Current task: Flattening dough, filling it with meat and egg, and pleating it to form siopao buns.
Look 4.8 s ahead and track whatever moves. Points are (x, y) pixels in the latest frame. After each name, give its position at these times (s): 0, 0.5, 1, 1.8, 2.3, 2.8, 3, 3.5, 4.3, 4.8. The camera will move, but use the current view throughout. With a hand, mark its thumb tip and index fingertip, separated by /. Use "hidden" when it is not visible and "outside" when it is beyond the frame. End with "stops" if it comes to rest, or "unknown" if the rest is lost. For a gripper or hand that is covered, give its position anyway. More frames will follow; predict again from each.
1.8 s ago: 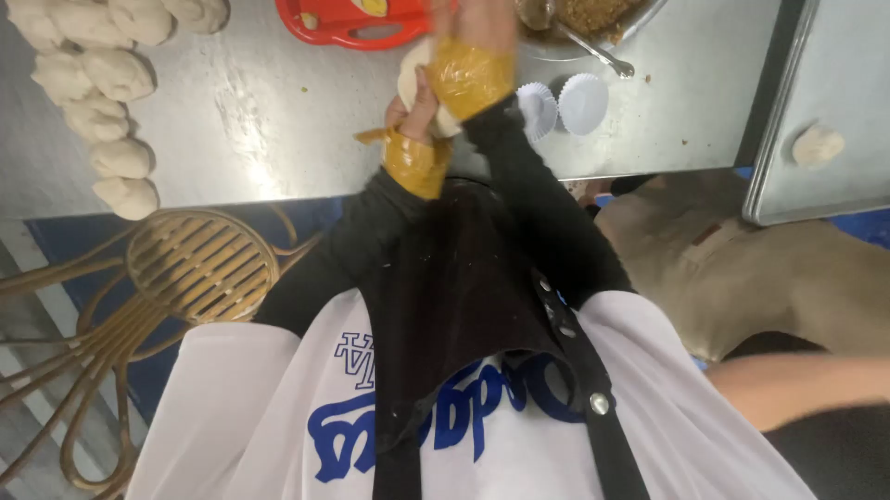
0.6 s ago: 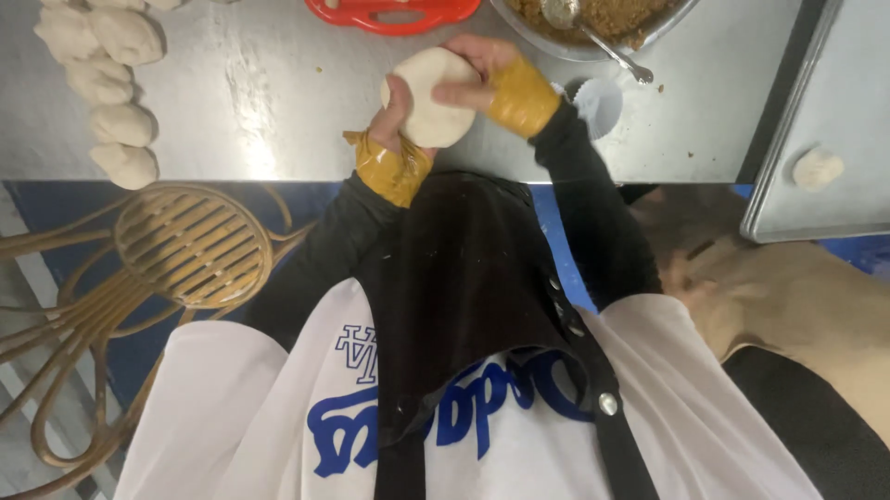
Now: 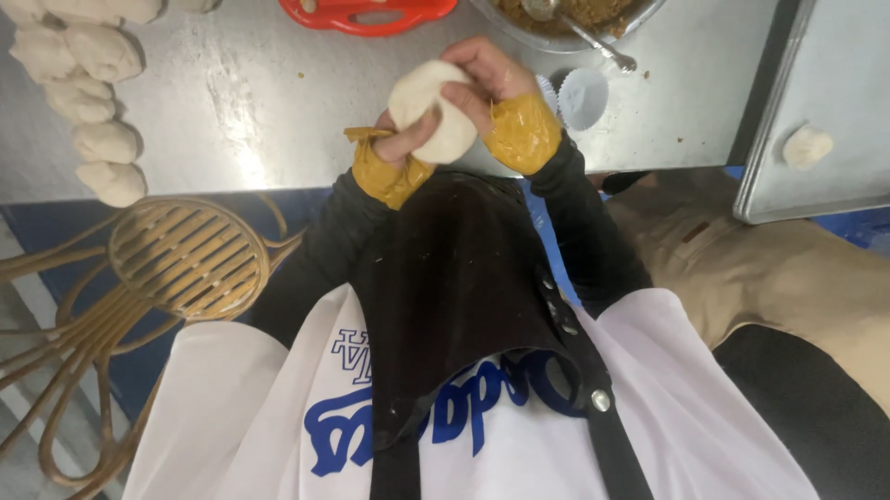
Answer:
white dough wrapper / bun: (432, 111) (395, 115) (396, 120) (384, 120) (380, 117) (382, 120) (385, 118) (417, 91) (445, 19) (436, 36)
metal spoon: (578, 31) (571, 36) hidden hidden hidden hidden hidden (555, 24) (495, 30) (496, 29)
left hand: (424, 124)/(439, 89) (385, 117)/(396, 99) (389, 122)/(396, 105) (375, 120)/(381, 101) (373, 118)/(376, 94) (376, 120)/(378, 96) (376, 116)/(380, 92) (380, 69)/(409, 62) (413, 0)/outside (410, 34)/(429, 3)
right hand: (445, 88)/(443, 66) (598, 67)/(612, 46) (583, 21)/outside (574, 27)/(573, 13) (581, 25)/(564, 0) (571, 33)/(557, 18) (562, 32)/(548, 22) (579, 43)/(569, 26) (526, 65)/(527, 52) (547, 58)/(538, 54)

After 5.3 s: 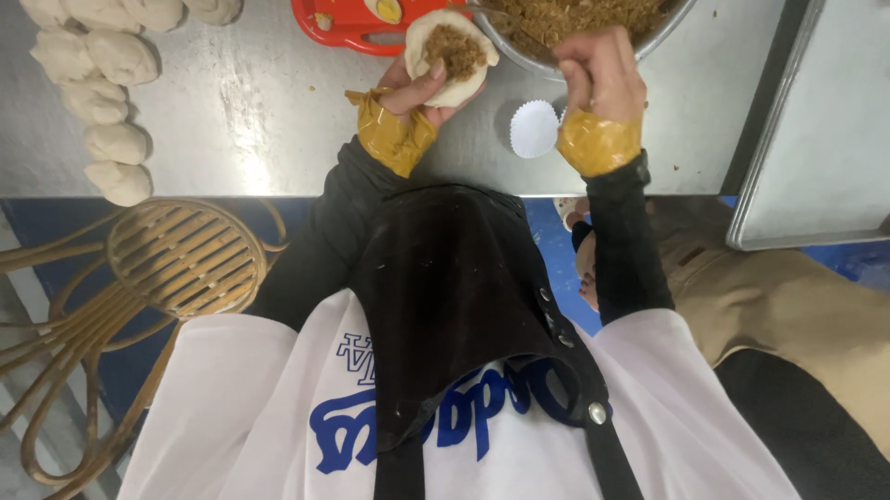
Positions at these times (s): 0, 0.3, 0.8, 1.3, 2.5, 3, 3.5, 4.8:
white dough wrapper / bun: (449, 57) (444, 55) (437, 54) (432, 53) (387, 97) (382, 107) (435, 128) (421, 135)
metal spoon: (517, 25) (515, 44) (478, 73) (522, 72) (519, 63) (525, 73) (631, 91) (631, 91)
boiled egg slice: (385, 8) (385, 8) (385, 8) (385, 8) (385, 8) (385, 8) hidden (521, 22)
left hand: (434, 69)/(448, 30) (437, 70)/(443, 34) (433, 73)/(431, 24) (421, 60)/(432, 21) (383, 90)/(389, 66) (379, 103)/(383, 81) (441, 135)/(442, 95) (395, 116)/(420, 101)
right hand: (574, 58)/(570, 57) (555, 75)/(550, 69) (521, 113)/(517, 104) (561, 104)/(556, 88) (550, 90)/(547, 77) (539, 103)/(545, 79) (472, 134)/(464, 99) (517, 45)/(518, 23)

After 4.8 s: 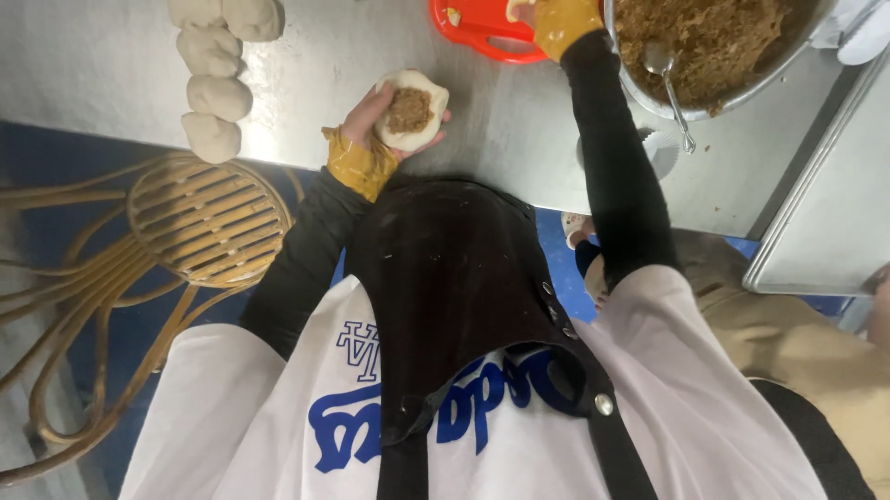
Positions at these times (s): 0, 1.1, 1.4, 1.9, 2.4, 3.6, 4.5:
white dough wrapper / bun: (410, 110) (446, 101) (449, 102) (457, 92) (459, 90) (479, 109) (481, 119)
boiled egg slice: (519, 10) (458, 102) (463, 96) (459, 95) (461, 86) (478, 107) hidden
left hand: (386, 87)/(413, 77) (443, 98)/(465, 70) (442, 99)/(464, 65) (439, 70)/(472, 58) (468, 96)/(478, 57) (485, 118)/(492, 57) (500, 127)/(506, 109)
right hand: (512, 33)/(516, 10) (467, 100)/(469, 81) (471, 95)/(472, 77) (471, 105)/(469, 91) (492, 97)/(487, 91) (506, 108)/(504, 89) (496, 115)/(495, 90)

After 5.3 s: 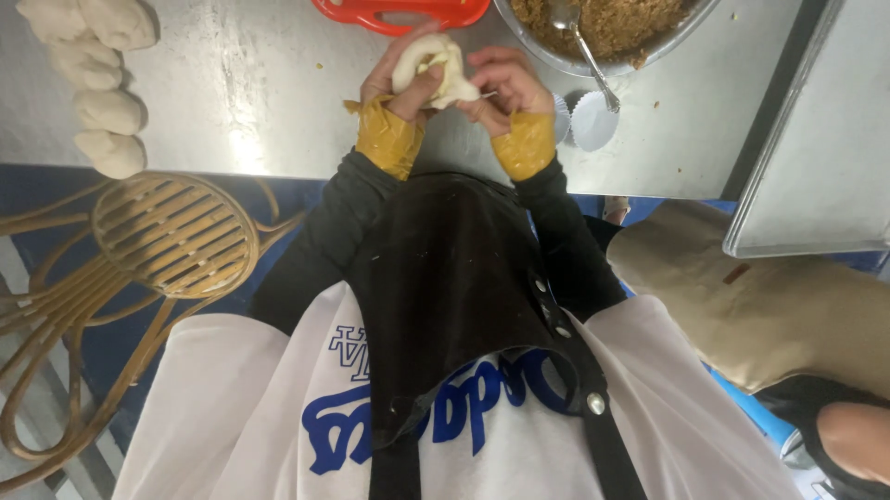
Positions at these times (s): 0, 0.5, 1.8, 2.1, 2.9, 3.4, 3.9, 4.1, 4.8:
left hand: (436, 71)/(429, 23) (436, 76)/(441, 36) (434, 58)/(433, 19) (430, 60)/(430, 23) (417, 15)/(442, 64) (355, 13)/(427, 39) (399, 6)/(442, 46) (449, 38)/(434, 45) (385, 5)/(454, 42)
right hand: (461, 98)/(472, 81) (456, 83)/(463, 35) (459, 89)/(475, 72) (455, 84)/(459, 53) (453, 69)/(455, 47) (445, 83)/(446, 67) (443, 79)/(450, 63) (432, 87)/(441, 74) (445, 66)/(436, 44)

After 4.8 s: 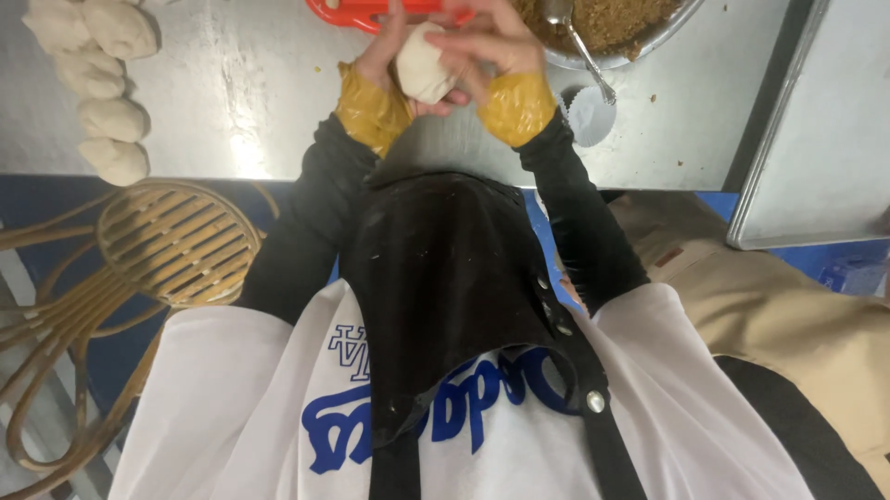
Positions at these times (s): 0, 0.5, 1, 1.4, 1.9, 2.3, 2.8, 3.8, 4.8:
white dough wrapper / bun: (426, 64) (428, 86) (431, 69) (482, 86) (561, 118) (510, 107) (481, 85) (780, 142) (833, 129)
white fluted paper liner: (555, 110) (555, 110) (555, 110) (555, 110) (555, 110) (497, 103) (478, 87) (776, 142) (833, 135)
spare white fluted paper liner: hidden hidden hidden hidden hidden (495, 104) (451, 107) (447, 107) (318, 114)
white dough piece: (114, 160) (114, 160) (114, 160) (114, 160) (114, 160) (114, 160) (114, 160) (114, 160) (191, 141)
left hand: outside/(452, 35) (410, 15)/(463, 59) (408, 10)/(453, 56) (441, 85)/(443, 32) (450, 100)/(458, 60) (416, 69)/(431, 58) (408, 64)/(432, 64) (409, 113)/(404, 77) (208, 157)/(166, 156)
right hand: (442, 59)/(433, 37) (443, 102)/(439, 63) (437, 64)/(435, 52) (525, 80)/(472, 73) (552, 130)/(576, 107) (511, 111)/(516, 87) (502, 93)/(489, 67) (814, 136)/(815, 127) (674, 74)/(684, 51)

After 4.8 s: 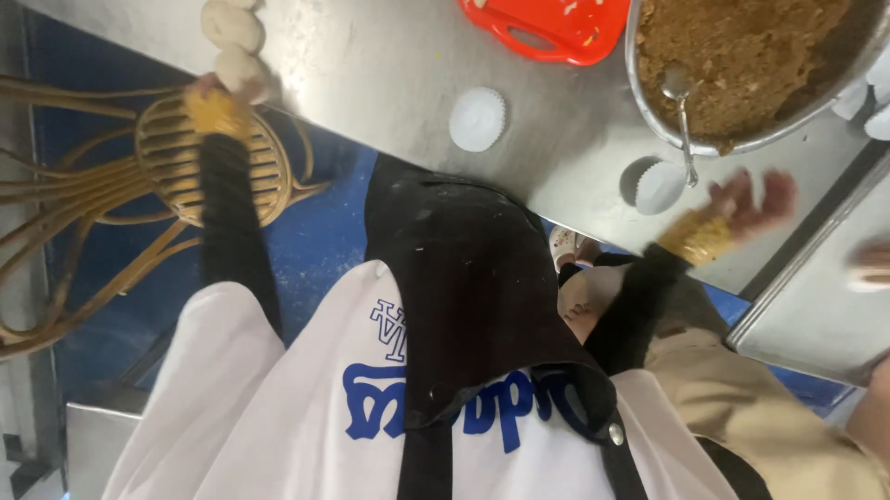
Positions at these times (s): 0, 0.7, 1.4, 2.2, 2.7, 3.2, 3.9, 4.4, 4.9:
white dough piece: (242, 74) (387, 80) (449, 53) (464, 70) (456, 80) (448, 106) (409, 89) (378, 84) (364, 73)
left hand: (255, 94)/(216, 80) (413, 93)/(423, 54) (444, 62)/(466, 37) (456, 61)/(482, 50) (455, 71)/(484, 89) (447, 116)/(469, 96) (417, 103)/(434, 77) (388, 97)/(396, 72) (367, 89)/(378, 60)
right hand: (727, 163)/(744, 144) (425, 76)/(425, 44) (566, 210)/(573, 188) (651, 276)/(673, 259) (646, 262)/(675, 248) (635, 257)/(665, 241) (602, 118)/(615, 79) (615, 92)/(625, 82) (592, 90)/(599, 78)

